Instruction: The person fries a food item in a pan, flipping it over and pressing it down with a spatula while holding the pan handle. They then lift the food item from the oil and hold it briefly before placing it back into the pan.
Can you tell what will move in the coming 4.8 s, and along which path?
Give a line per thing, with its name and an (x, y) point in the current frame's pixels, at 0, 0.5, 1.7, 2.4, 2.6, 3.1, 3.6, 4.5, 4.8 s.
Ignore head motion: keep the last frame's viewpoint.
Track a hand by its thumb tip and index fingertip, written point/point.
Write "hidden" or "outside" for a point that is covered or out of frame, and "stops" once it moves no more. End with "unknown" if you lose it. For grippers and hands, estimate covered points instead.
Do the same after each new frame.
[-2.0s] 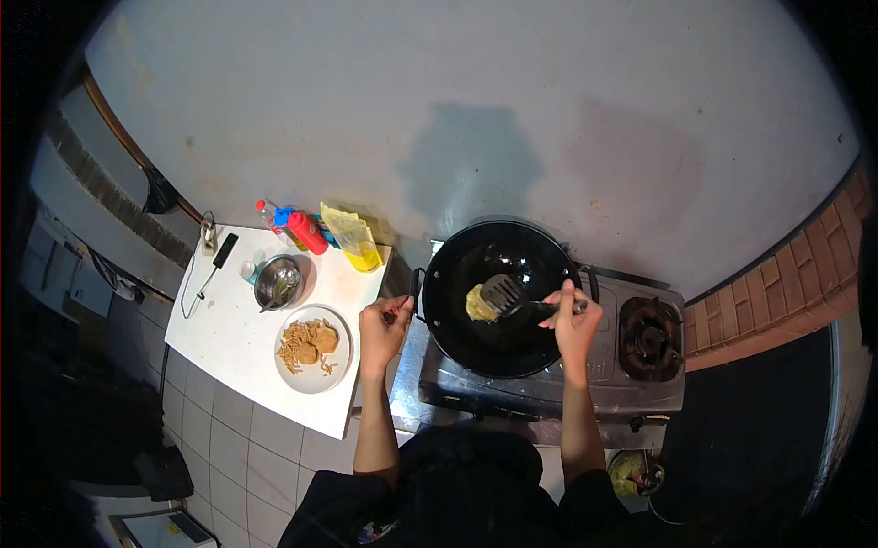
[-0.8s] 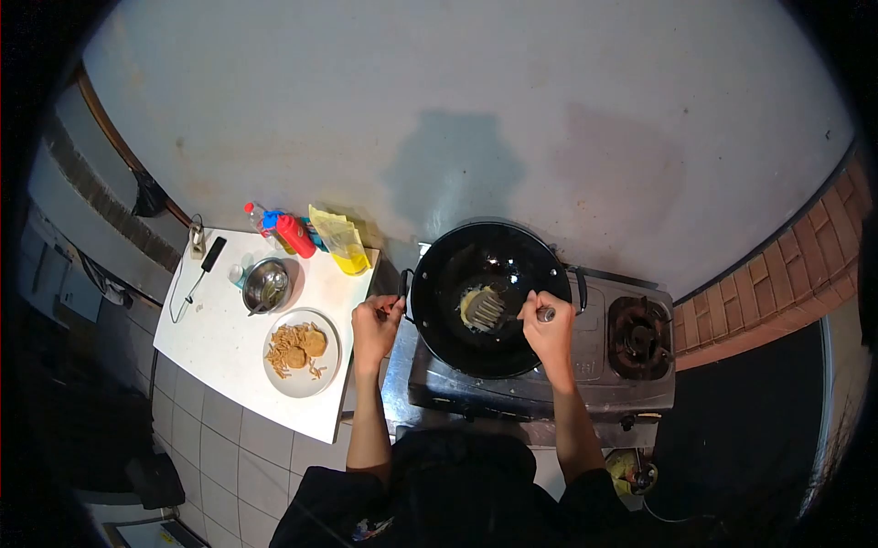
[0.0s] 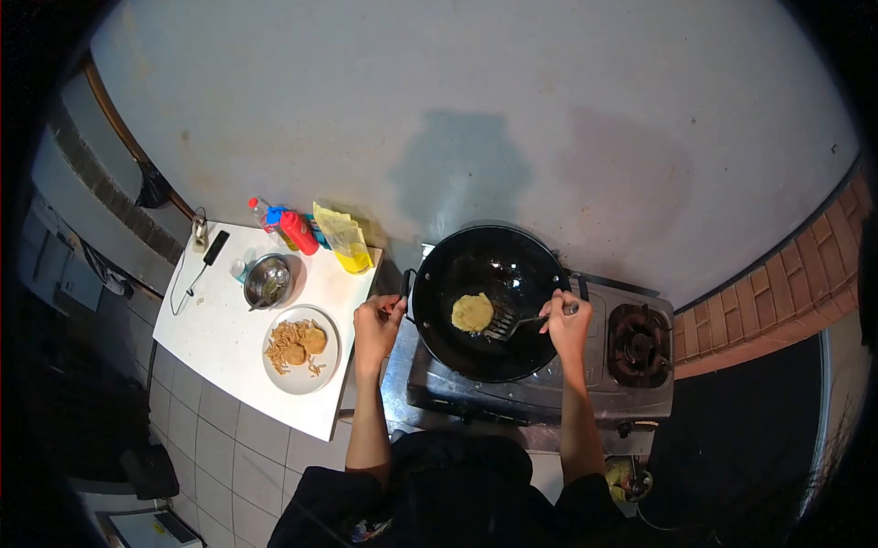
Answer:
right hand: (555, 291)/(547, 311) (562, 287)/(550, 307) (542, 312)/(550, 329) (539, 318)/(548, 331) (539, 318)/(548, 332) (538, 318)/(547, 331) (555, 310)/(545, 322) (552, 321)/(545, 337) (550, 320)/(543, 336)

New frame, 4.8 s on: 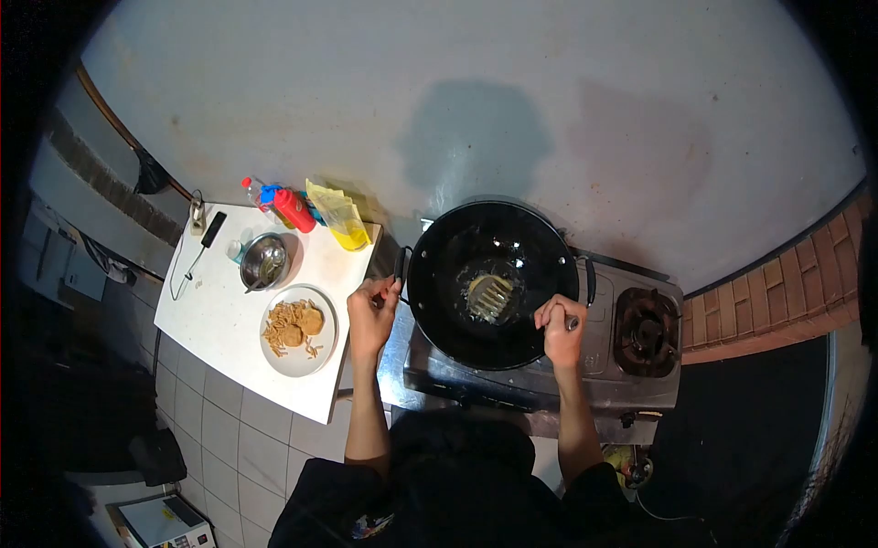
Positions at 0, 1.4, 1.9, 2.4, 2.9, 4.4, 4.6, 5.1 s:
slotted metal spatula: (520, 310) (528, 315) (525, 313) (533, 311) (521, 313) (515, 319) (507, 326) (486, 339)
round yellow fritter: (487, 293) (487, 293) (487, 293) (487, 293) (487, 293) (472, 295) (468, 294) (461, 302)
right hand: (554, 305)/(546, 322) (558, 309)/(547, 321) (556, 308)/(548, 326) (566, 309)/(555, 319) (549, 310)/(544, 329) (532, 332)/(528, 336) (515, 352)/(513, 350) (490, 378)/(488, 373)

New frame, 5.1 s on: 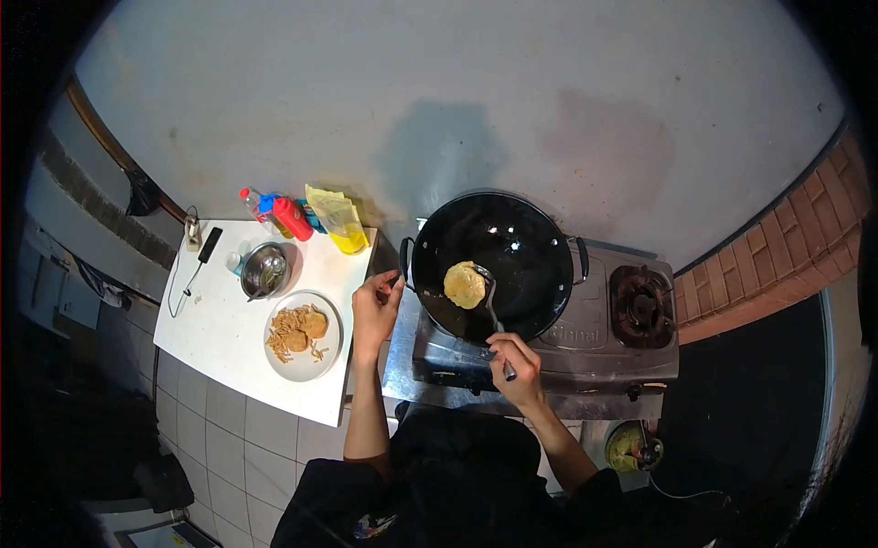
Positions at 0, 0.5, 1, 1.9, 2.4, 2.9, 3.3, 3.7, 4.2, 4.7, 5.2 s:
slotted metal spatula: (492, 315) (494, 317) (500, 310) (490, 327) (493, 332) (493, 336) (494, 335) (533, 306) (525, 303) (519, 290) (519, 291)
round yellow fritter: (465, 284) (469, 287) (473, 287) (467, 290) (470, 297) (472, 301) (469, 315) (487, 281) stops
right hand: (500, 353)/(497, 347) (499, 355)/(498, 350) (506, 339)/(504, 334) (490, 370)/(487, 360) (489, 380)/(486, 372) (480, 390)/(481, 387) (483, 387)/(485, 386) (537, 348)/(533, 346) (556, 300)/(545, 307) (546, 275)/(549, 289) (544, 280)/(548, 292)

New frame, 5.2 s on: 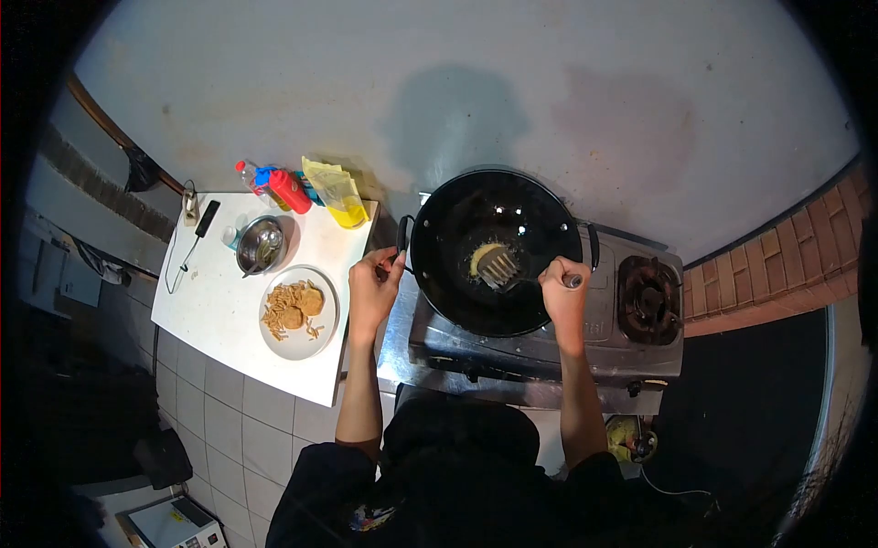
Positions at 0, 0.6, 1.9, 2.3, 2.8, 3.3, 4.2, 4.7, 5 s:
slotted metal spatula: (524, 278) (527, 281) (552, 334) (569, 346) (567, 322) (550, 267) (526, 261) (511, 248) (508, 254)
round yellow fritter: (490, 262) (490, 262) (490, 262) (490, 262) (490, 262) (490, 262) (455, 251) (442, 246) (443, 237)
left hand: (404, 257)/(395, 250) (404, 261)/(393, 249) (481, 380)/(469, 386) (477, 377)/(461, 375) (467, 383)/(454, 378) (378, 289)/(380, 278) (401, 259)/(395, 254) stops
right hand: (552, 268)/(554, 281) (553, 270)/(556, 285) (577, 348)/(568, 353) (589, 365)/(582, 366) (586, 324)/(579, 324) (554, 266)/(556, 266) (544, 251)/(538, 262) (543, 216)/(537, 231) (549, 228)/(545, 239)

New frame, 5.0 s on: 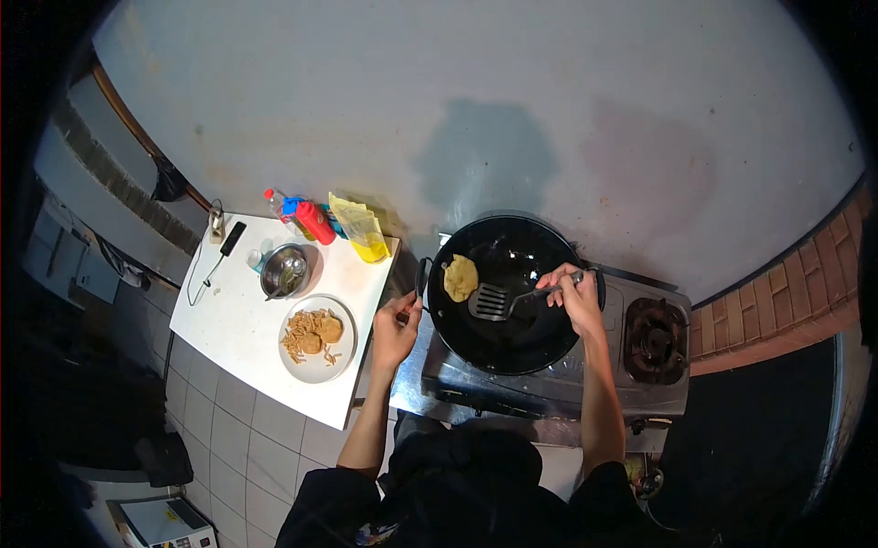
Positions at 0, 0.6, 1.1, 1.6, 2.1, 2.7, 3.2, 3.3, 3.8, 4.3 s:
slotted metal spatula: (519, 297) (519, 306) (509, 341) (506, 364) (509, 361) (515, 356) (516, 355) (514, 358) stops
round yellow fritter: (460, 278) (474, 299) (472, 310) (475, 317) stops
right hand: (558, 273)/(553, 284) (547, 299)/(542, 307) (527, 368)/(522, 372) (513, 402)/(509, 399) (518, 405)/(514, 399) (535, 394)/(530, 394) (535, 392)/(533, 394) (531, 399)/(530, 400) (528, 409)/(528, 409) (529, 413)/(533, 409)

